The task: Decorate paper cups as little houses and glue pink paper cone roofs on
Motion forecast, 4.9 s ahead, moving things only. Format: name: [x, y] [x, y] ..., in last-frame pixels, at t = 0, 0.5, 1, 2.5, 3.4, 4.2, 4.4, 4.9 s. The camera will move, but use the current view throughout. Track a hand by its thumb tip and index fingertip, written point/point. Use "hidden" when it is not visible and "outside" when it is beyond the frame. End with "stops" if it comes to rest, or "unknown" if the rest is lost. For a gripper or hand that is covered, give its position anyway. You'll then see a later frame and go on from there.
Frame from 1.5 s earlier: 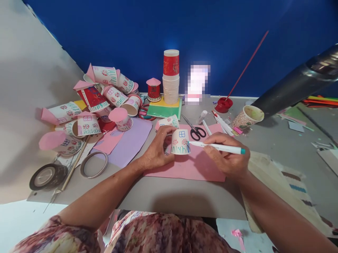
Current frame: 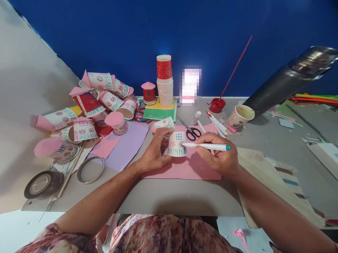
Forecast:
white marker with green end: [206, 146] [209, 143] [208, 144] [208, 145] [214, 142] [206, 147] stops
left hand: [169, 155]/[176, 134] [169, 156]/[176, 134] [170, 155]/[176, 134] [170, 155]/[176, 134] [179, 159]/[178, 133] [181, 161]/[180, 133] stops
right hand: [197, 145]/[196, 146] [199, 143]/[198, 144] [199, 143]/[199, 144] [199, 145]/[198, 146] [203, 141]/[197, 139] [194, 148]/[194, 148] stops

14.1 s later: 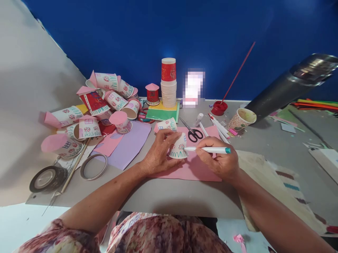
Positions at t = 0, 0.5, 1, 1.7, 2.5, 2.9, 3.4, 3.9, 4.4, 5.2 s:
white marker with green end: [208, 150] [211, 147] [217, 145] [209, 150] [208, 151] [206, 151] [206, 151] [207, 153] [205, 151] [208, 146]
right hand: [198, 148]/[197, 151] [200, 146]/[199, 147] [205, 142]/[204, 144] [199, 148]/[197, 150] [197, 150]/[196, 152] [196, 151]/[195, 153] [195, 150]/[194, 152] [196, 150]/[195, 153] [195, 150]/[194, 152] [199, 146]/[197, 148]

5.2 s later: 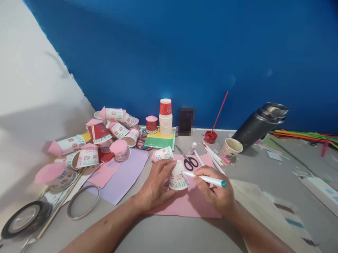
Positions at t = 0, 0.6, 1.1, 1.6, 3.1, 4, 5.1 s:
white marker with green end: [204, 179] [209, 173] [211, 114] [202, 109] [200, 176] [200, 177] [199, 180]
left hand: [180, 191]/[178, 164] [174, 186]/[178, 164] [169, 183]/[174, 162] [168, 184]/[172, 161] [171, 190]/[178, 165] stops
right hand: [196, 177]/[194, 180] [200, 172]/[196, 169] [198, 119]/[207, 111] [191, 115]/[199, 107] [189, 175]/[187, 177] [189, 175]/[188, 179] [187, 178]/[185, 180]

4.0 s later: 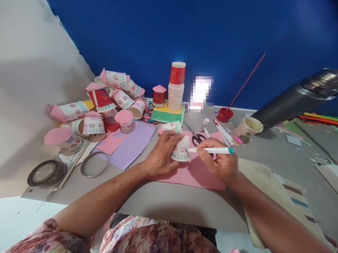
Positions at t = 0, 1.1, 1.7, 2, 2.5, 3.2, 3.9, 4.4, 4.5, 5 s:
white marker with green end: [211, 150] [210, 153] [210, 152] [213, 149] [210, 149] [213, 147] [210, 149] [218, 147] [209, 143] [205, 139]
left hand: [176, 160]/[186, 137] [176, 160]/[189, 139] [175, 160]/[189, 139] [176, 160]/[187, 138] [175, 159]/[187, 138] [178, 159]/[185, 137] [178, 159]/[185, 136] [178, 159]/[186, 135] [180, 159]/[186, 132] [185, 164]/[183, 128]
right hand: [198, 148]/[196, 152] [196, 150]/[194, 153] [197, 149]/[196, 152] [200, 147]/[198, 150] [199, 146]/[197, 150] [201, 145]/[199, 150] [199, 147]/[197, 151] [205, 144]/[200, 139] [196, 149]/[196, 136] [190, 161]/[194, 132]

